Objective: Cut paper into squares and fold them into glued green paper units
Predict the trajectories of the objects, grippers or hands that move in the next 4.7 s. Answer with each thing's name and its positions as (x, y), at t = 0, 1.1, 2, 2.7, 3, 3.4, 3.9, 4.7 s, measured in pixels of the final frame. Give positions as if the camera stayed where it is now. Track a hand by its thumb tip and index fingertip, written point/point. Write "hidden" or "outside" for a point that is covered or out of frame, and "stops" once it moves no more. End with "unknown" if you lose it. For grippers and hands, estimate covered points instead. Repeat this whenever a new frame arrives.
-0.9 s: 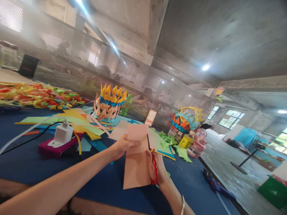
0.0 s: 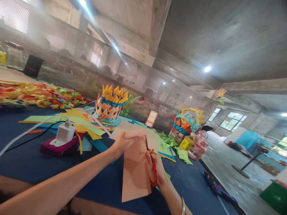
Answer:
red and yellow scissors: (152, 160) (151, 159) (152, 158) (153, 158) (156, 159) (161, 162) (160, 153) (184, 151)
peach paper strip: (136, 166) (136, 170) (136, 172) (136, 174) (131, 172) (127, 161) (130, 161) (177, 138)
left hand: (141, 138)/(141, 136) (143, 140)/(142, 138) (144, 142)/(144, 140) (146, 145)/(145, 144) (139, 143)/(137, 141) (136, 138)/(134, 133) (140, 136)/(138, 136) (145, 166)/(142, 160)

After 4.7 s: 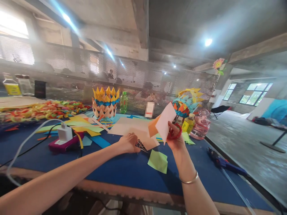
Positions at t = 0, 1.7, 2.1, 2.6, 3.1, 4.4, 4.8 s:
red and yellow scissors: (173, 131) (170, 133) (158, 133) (156, 131) (167, 150) (172, 146) (172, 146)
peach paper strip: (165, 121) (157, 128) (144, 139) (131, 130) (129, 129) (137, 133) (139, 132)
right hand: (168, 122)/(169, 121) (161, 125)/(163, 125) (149, 130)/(150, 128) (151, 132)/(154, 128) (162, 136)/(162, 132) (147, 136)/(148, 133) (149, 137)/(150, 135)

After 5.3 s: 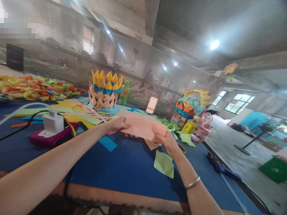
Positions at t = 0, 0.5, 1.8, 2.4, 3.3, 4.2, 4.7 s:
peach paper strip: (143, 128) (142, 124) (146, 127) (146, 119) (143, 116) (140, 113) (141, 113)
creased green paper square: (164, 164) (164, 164) (153, 142) (146, 138) (145, 134) (143, 131) (143, 131)
left hand: (136, 130)/(134, 129) (133, 126)/(134, 124) (140, 121)/(141, 122) (145, 126)/(148, 126) (143, 124)/(145, 124) (139, 121)/(143, 120) (138, 121)/(143, 120)
right hand: (155, 133)/(154, 131) (156, 145)/(156, 139) (150, 134)/(152, 134) (150, 131)/(152, 134) (150, 129)/(157, 128) (148, 131)/(150, 137) (147, 132)/(150, 137)

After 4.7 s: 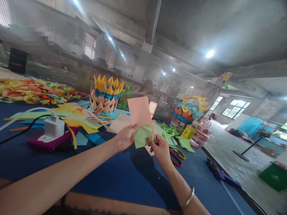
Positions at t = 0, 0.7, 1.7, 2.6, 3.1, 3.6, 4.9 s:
peach paper strip: (141, 118) (148, 125) (151, 125) (145, 125) (144, 125) (143, 124) (146, 126)
creased green paper square: (143, 136) (143, 144) (143, 143) (141, 136) (141, 137) (140, 135) (141, 139)
left hand: (139, 126)/(144, 125) (145, 131)/(147, 133) (147, 133)/(147, 135) (144, 128)/(144, 131) (144, 128)/(143, 130) (143, 126)/(141, 129) unknown
right hand: (148, 137)/(150, 143) (152, 135)/(151, 137) (153, 135)/(153, 139) (144, 142)/(145, 145) (146, 140)/(151, 137) (145, 139)/(146, 145) (150, 135)/(150, 137)

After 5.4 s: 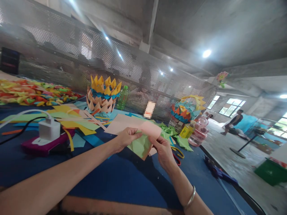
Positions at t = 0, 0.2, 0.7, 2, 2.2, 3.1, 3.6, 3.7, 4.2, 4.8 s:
red and yellow scissors: (177, 155) (177, 155) (177, 155) (166, 160) (153, 161) (141, 153) (137, 154) (138, 154) (140, 153) (143, 156)
peach paper strip: (149, 130) (149, 132) (150, 138) (143, 126) (144, 126) (142, 128) stops
creased green paper square: (140, 145) (140, 147) (134, 152) (129, 139) (129, 140) (129, 141) stops
left hand: (147, 135)/(146, 138) (146, 136)/(145, 139) (143, 142)/(140, 146) (137, 131)/(136, 134) (136, 130)/(137, 133) (136, 131)/(137, 134) stops
right hand: (149, 137)/(148, 137) (152, 136)/(150, 133) (170, 130)/(168, 128) (164, 159)/(165, 153) (162, 153)/(157, 158) (148, 150)/(147, 151) (147, 152)/(146, 154) (148, 152)/(147, 154) (146, 152)/(147, 153) (145, 154)/(147, 156)

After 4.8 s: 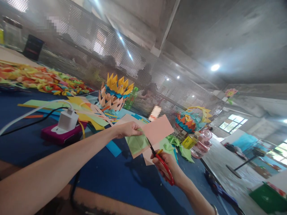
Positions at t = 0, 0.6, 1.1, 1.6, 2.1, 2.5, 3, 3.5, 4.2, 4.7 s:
red and yellow scissors: (160, 160) (159, 161) (158, 160) (157, 160) (156, 160) (155, 158) (155, 158) (153, 160) stops
peach paper strip: (152, 134) (153, 134) (153, 136) (153, 137) (154, 139) (152, 138) (152, 138) (136, 162) (136, 164) hidden
creased green paper square: (137, 144) (137, 145) (137, 147) (138, 148) (137, 149) (137, 149) (137, 150) (136, 151) (137, 153) hidden
left hand: (147, 135)/(146, 138) (147, 135)/(144, 139) (148, 138)/(145, 142) (148, 139)/(143, 143) (149, 140)/(143, 145) (148, 140)/(144, 144) (148, 142)/(143, 146) (148, 142)/(142, 147) (148, 146)/(145, 149) unknown
right hand: (152, 157)/(152, 160) (149, 161)/(154, 162) (149, 160)/(154, 162) (147, 159)/(153, 162) (146, 158)/(149, 162) (144, 156)/(148, 159) (144, 156)/(149, 158) (142, 158)/(149, 160) (141, 157)/(149, 160) (141, 154)/(148, 158)

